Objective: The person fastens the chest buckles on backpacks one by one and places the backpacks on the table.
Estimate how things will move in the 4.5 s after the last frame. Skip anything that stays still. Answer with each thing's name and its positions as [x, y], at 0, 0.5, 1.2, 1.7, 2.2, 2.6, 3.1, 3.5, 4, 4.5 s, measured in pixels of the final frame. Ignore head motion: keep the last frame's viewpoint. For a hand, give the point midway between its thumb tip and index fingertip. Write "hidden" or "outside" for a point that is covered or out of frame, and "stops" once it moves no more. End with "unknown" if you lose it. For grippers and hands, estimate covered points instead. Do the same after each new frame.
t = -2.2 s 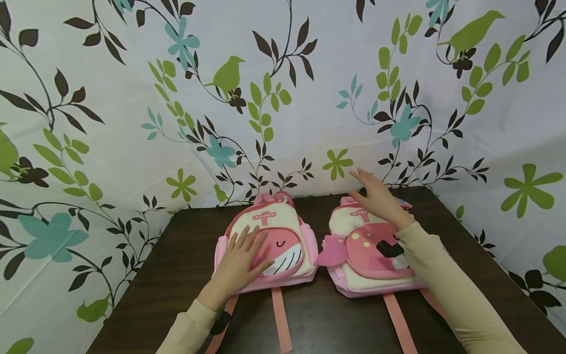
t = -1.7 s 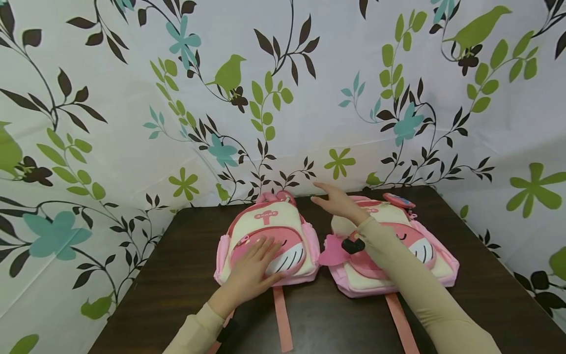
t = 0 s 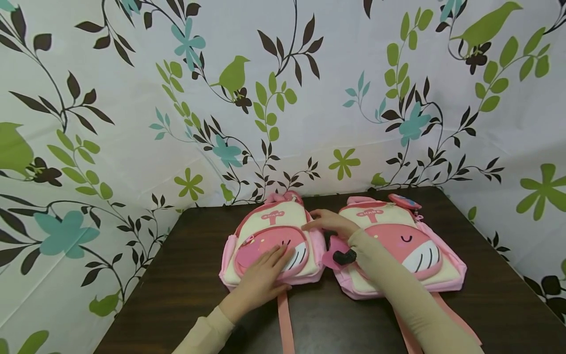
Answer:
pink and cream whale backpack: [272, 245] [279, 239] [292, 225] [285, 228] [270, 228] [266, 228] stops
left hand: [290, 272] [289, 264] [281, 243] [271, 238] [254, 228] [252, 226] [249, 225] stops
right hand: [305, 222] [306, 210] [298, 182] [285, 176] [265, 176] [260, 178] [263, 178] [271, 178] [278, 181] [287, 195]

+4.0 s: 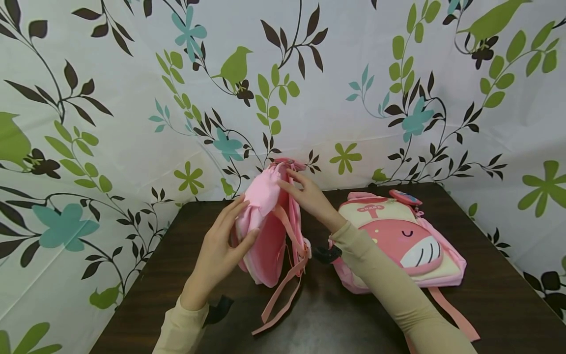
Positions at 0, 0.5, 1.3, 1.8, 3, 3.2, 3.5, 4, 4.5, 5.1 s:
pink and cream whale backpack: [268, 224] [266, 226] [263, 225] [262, 225] [263, 230] [275, 236] [276, 240] [275, 246] stops
left hand: [250, 220] [248, 222] [241, 224] [230, 219] [221, 228] [229, 238] [229, 244] [226, 261] [223, 281] [228, 262]
right hand: [280, 176] [289, 190] [285, 205] [291, 202] [290, 199] [287, 207] [284, 214] [279, 224] [273, 232] [282, 217]

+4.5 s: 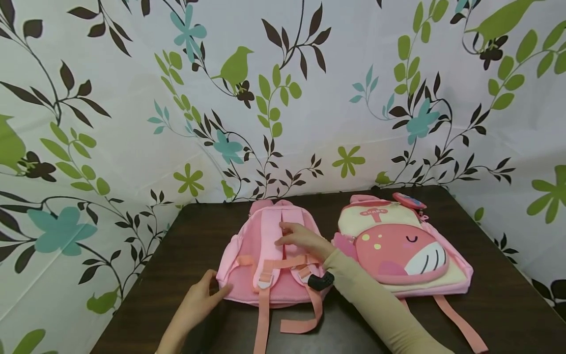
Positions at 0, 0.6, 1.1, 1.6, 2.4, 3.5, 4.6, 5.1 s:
pink and cream whale backpack: [273, 254] [274, 253] [274, 253] [274, 252] [274, 242] stops
left hand: [223, 287] [228, 267] [275, 269] [273, 267] [276, 254] [296, 248] [270, 229] [276, 233]
right hand: [274, 236] [283, 220] [293, 251] [295, 260] [300, 245] stops

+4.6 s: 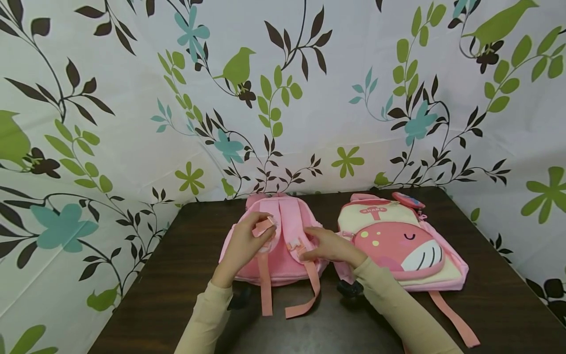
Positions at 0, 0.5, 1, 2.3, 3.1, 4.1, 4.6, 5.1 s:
left hand: [270, 227] [276, 231] [285, 245] [272, 245] [264, 236] [265, 233] [263, 232] [259, 231]
right hand: [300, 245] [299, 246] [300, 245] [299, 246] [298, 245] [286, 249] [276, 259] [277, 256]

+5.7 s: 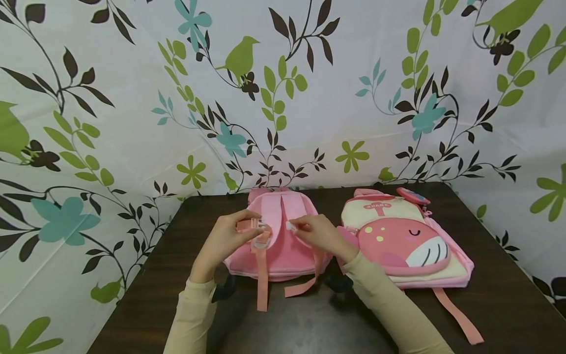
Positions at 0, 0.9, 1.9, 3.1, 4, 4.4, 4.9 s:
left hand: [259, 227] [272, 223] [282, 227] stops

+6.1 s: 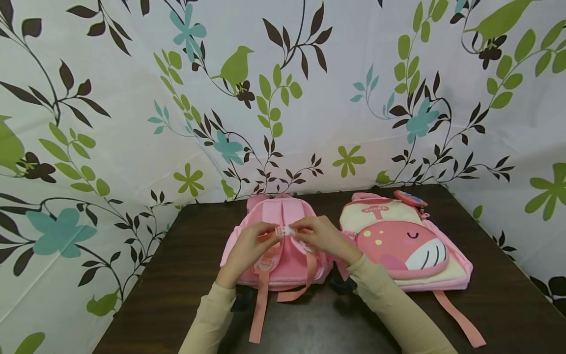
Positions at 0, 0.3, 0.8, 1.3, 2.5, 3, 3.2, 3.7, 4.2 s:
pink and cream whale backpack: [277, 243] [277, 243] [277, 244] [276, 244] [276, 246] [267, 247] [261, 248] stops
left hand: [279, 237] [279, 236] [279, 238] [281, 241] [276, 259] [265, 263] [259, 263] [258, 263] [262, 251]
right hand: [289, 235] [288, 235] [286, 238] [285, 239] [283, 260] [272, 261] [266, 261] [265, 257] [289, 244]

